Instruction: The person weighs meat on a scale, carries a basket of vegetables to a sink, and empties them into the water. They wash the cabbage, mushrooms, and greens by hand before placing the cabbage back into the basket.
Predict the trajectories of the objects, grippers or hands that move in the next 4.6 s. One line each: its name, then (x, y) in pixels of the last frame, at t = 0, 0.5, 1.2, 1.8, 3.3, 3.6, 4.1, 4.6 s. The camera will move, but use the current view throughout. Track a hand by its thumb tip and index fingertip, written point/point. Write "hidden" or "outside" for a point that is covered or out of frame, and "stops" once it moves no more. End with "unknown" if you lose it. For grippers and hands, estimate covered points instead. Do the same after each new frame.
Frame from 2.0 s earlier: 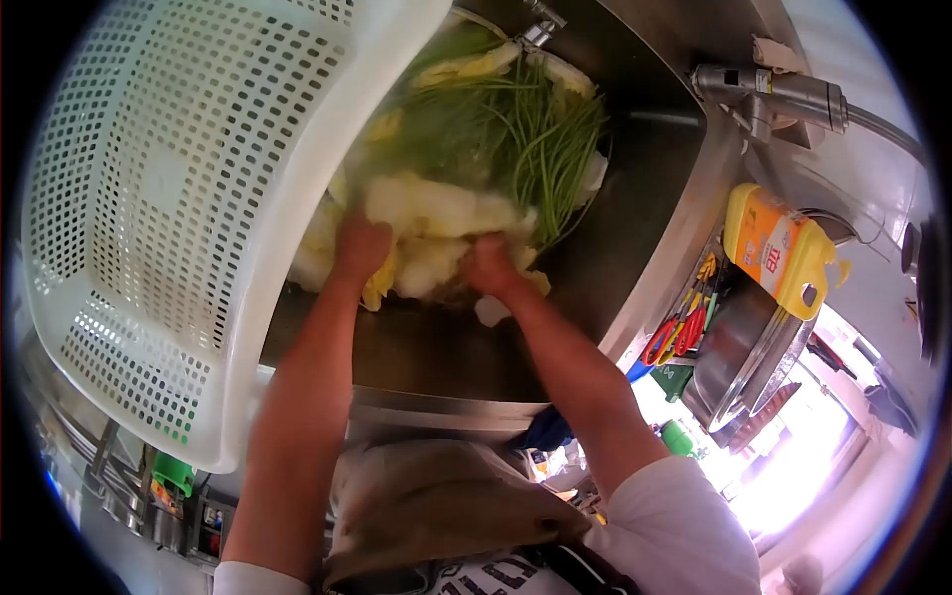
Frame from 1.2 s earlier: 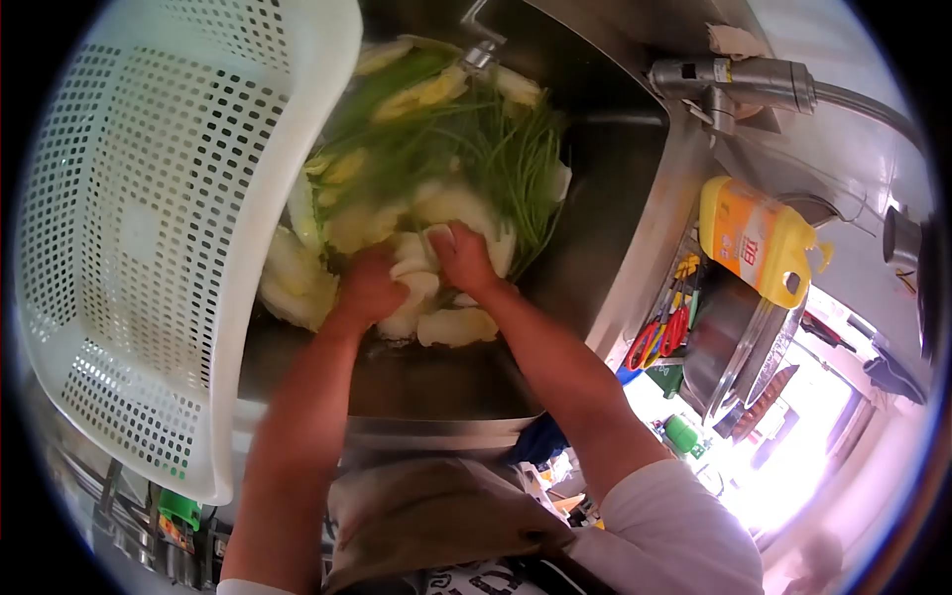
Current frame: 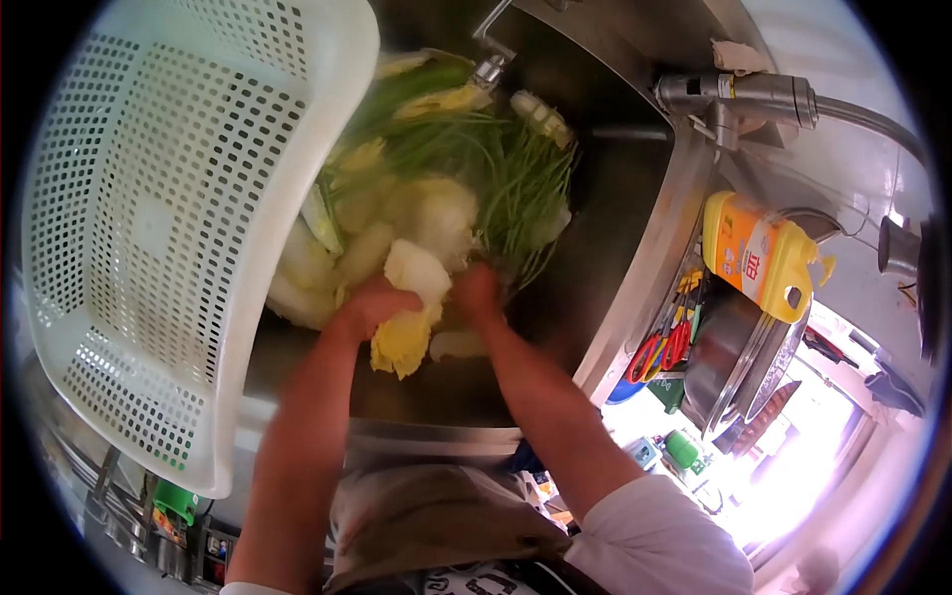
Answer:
bunch of napa cabbage leaves: (408, 308) (442, 316) (423, 321) (356, 305) (431, 331) (407, 311) (392, 325) (392, 324)
left hand: (419, 308)/(427, 278) (440, 318)/(442, 300) (428, 309)/(433, 294) (345, 301)/(309, 234) (437, 331)/(426, 289) (412, 291)/(400, 267) (394, 310)/(381, 283) (400, 308)/(388, 280)
right hand: (459, 273)/(471, 267) (459, 275)/(471, 268) (427, 260)/(436, 261) (380, 256)/(376, 247) (436, 250)/(428, 233) (499, 260)/(522, 242) (469, 270)/(481, 261) (440, 299)/(458, 284)

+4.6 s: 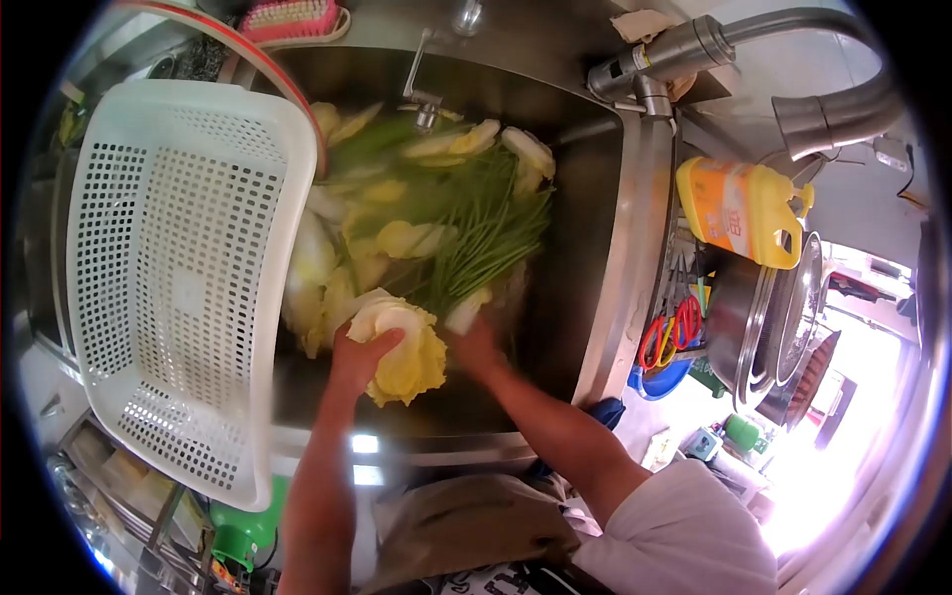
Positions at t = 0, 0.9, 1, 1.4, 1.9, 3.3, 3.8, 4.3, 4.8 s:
bunch of napa cabbage leaves: (399, 347) (426, 360) (449, 372) (422, 339) (392, 293) (397, 364) (400, 364) stops
left hand: (402, 332)/(390, 311) (429, 368)/(432, 339) (439, 366)/(446, 346) (428, 327)/(412, 306) (390, 309)/(383, 294) (398, 356)/(381, 339) (397, 355)/(383, 340) (408, 355)/(385, 332) (403, 354)/(391, 338)
right hand: (447, 322)/(461, 306) (479, 302)/(483, 292) (473, 303)/(474, 308) (455, 291)/(472, 287) (458, 275)/(458, 266) (434, 348)/(436, 332) (433, 264)/(446, 261) (428, 308)/(437, 302) (435, 282)/(438, 275)

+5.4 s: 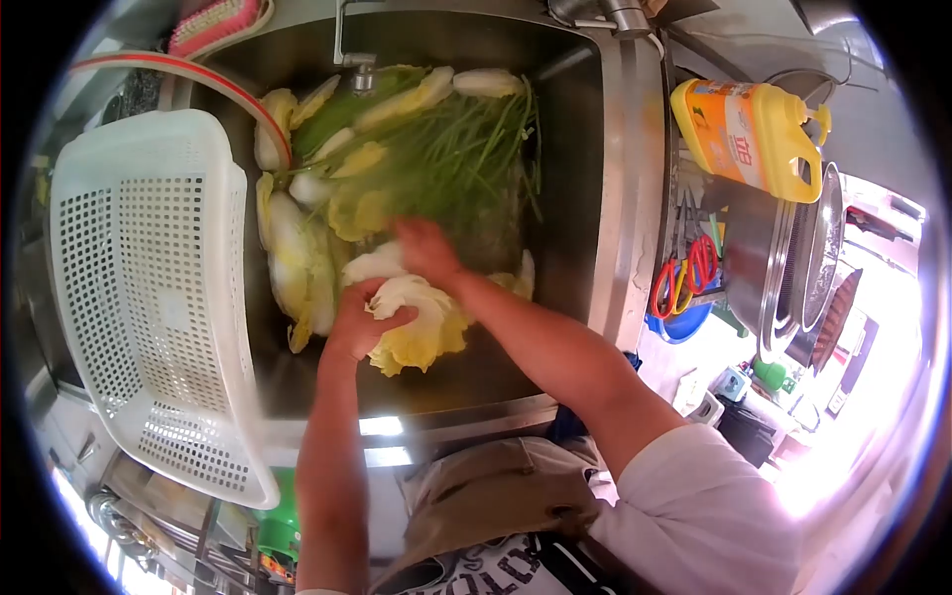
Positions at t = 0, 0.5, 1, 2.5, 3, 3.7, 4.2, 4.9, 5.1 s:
white perforated plastic basket: (153, 305) (153, 305) (153, 305) (240, 277) (147, 384) (169, 391) stops
bunch of napa cabbage leaves: (415, 321) (370, 315) (413, 367) (166, 388) stops
small bunch of napa cabbage leaves: hidden hidden hidden hidden (345, 328) (345, 328) (372, 277) (377, 299) (392, 300)
left hand: (412, 312)/(402, 287) (358, 301)/(346, 286) (432, 347)/(426, 313) (213, 362)/(150, 345) (254, 439)/(196, 407) (376, 413)/(370, 400) (392, 304)/(381, 302) (391, 301)/(387, 295) (398, 322)/(402, 306)
right hand: (398, 245)/(402, 241) (435, 290)/(438, 280) (441, 230)/(425, 231) (483, 284)/(491, 262) (483, 273)/(488, 260) (492, 282)/(497, 278) (475, 290)/(480, 282) (457, 292)/(458, 292) (435, 310)/(438, 324)

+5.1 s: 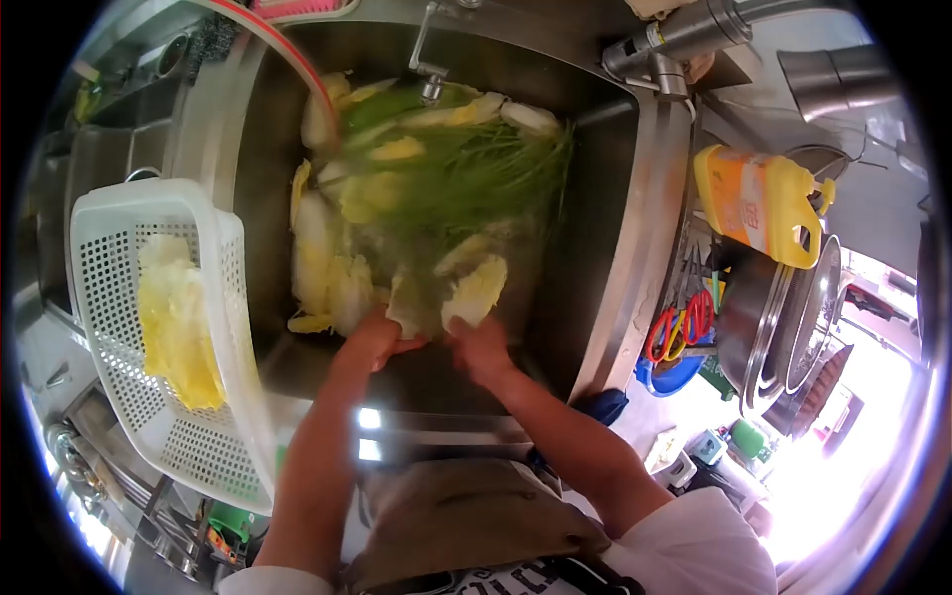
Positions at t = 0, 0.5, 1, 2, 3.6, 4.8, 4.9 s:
small bunch of napa cabbage leaves: (408, 302) (394, 256) (395, 253) (138, 305) (197, 334) stops
left hand: (409, 324)/(415, 310) (392, 277)/(380, 267) (406, 269)/(411, 271) (145, 356)/(118, 329) (420, 299)/(420, 296) (338, 275)/(312, 265) (336, 276)/(309, 264)
right hand: (448, 318)/(448, 333) (443, 250)/(454, 257) (467, 269)/(478, 259) (361, 310)/(374, 283) (423, 295)/(430, 287) (420, 262)/(435, 251) (418, 270)/(432, 258)

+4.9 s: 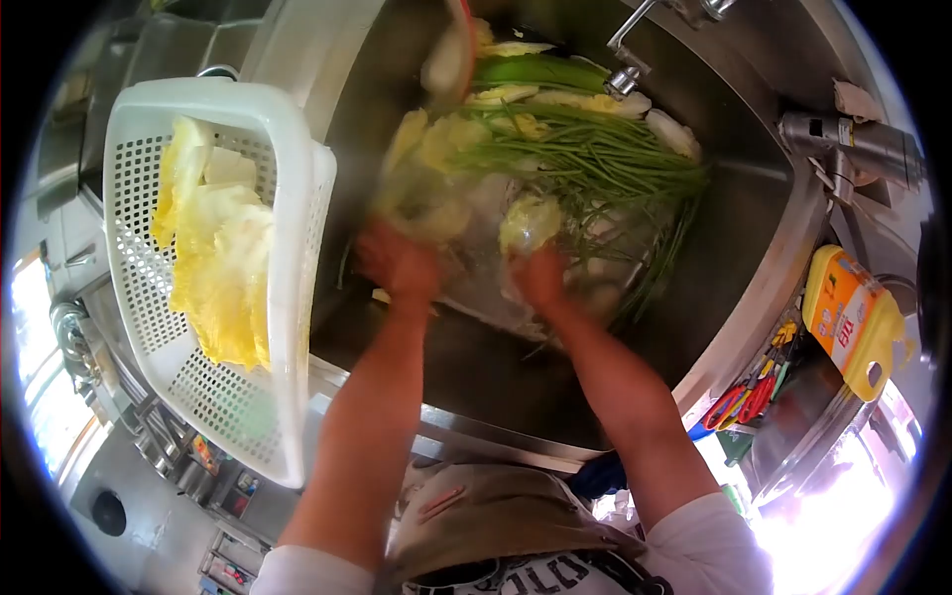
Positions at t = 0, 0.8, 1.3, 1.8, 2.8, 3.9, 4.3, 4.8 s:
stack of yellow-white cabbage leaves: (416, 220) (496, 268) (518, 292) (510, 294) (505, 226) (532, 271) (409, 262) (437, 261)
left hand: (422, 240)/(395, 219) (488, 251)/(463, 238) (516, 256)/(510, 240) (515, 245)/(512, 244) (475, 225)/(472, 212) (526, 294)/(533, 295) (422, 297)/(425, 281) (447, 293)/(458, 284)
right hand: (510, 257)/(528, 248) (547, 269)/(548, 266) (539, 265)/(548, 261) (532, 256)/(540, 256) (566, 270)/(573, 259) (567, 276)/(550, 276) (467, 237)/(486, 225) (546, 249)/(557, 243)

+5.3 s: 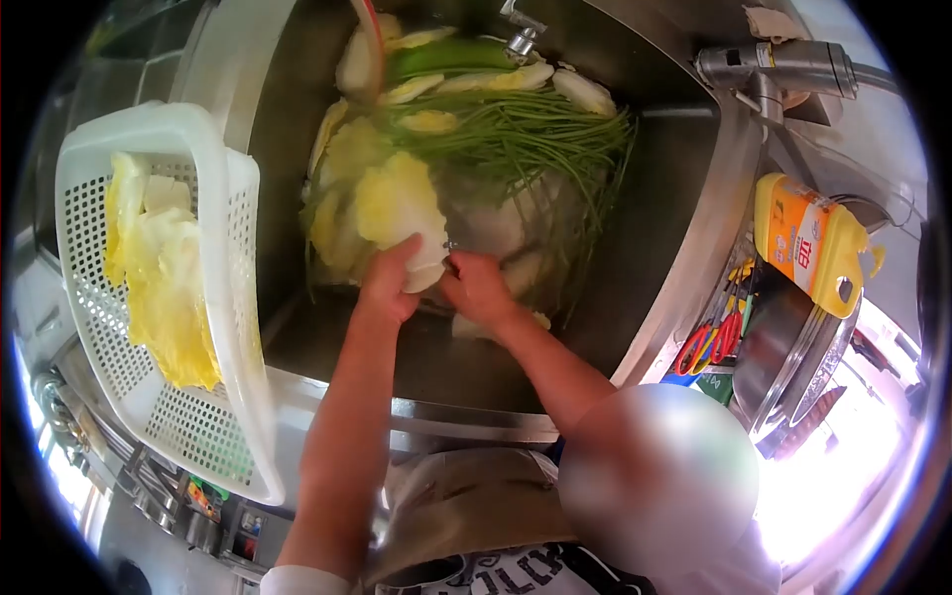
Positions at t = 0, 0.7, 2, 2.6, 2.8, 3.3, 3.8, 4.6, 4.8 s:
stack of yellow-white cabbage leaves: (402, 217) (399, 249) (401, 249) (442, 242) (380, 223) (399, 246) (392, 239) (369, 240) (395, 248)
left hand: (413, 236)/(420, 233) (414, 274)/(411, 265) (415, 272)/(407, 261) (450, 264)/(473, 259) (401, 235)/(414, 222) (408, 262)/(410, 258) (407, 270)/(417, 258) (369, 249)/(378, 240) (374, 243)/(386, 237)
right hand: (443, 279)/(442, 269) (482, 231)/(485, 231) (549, 143)/(552, 139) (528, 175)/(522, 155) (470, 242)/(456, 210) (532, 150)/(532, 147) (491, 232)/(492, 229) (495, 172)/(504, 174) (504, 178)/(497, 164)

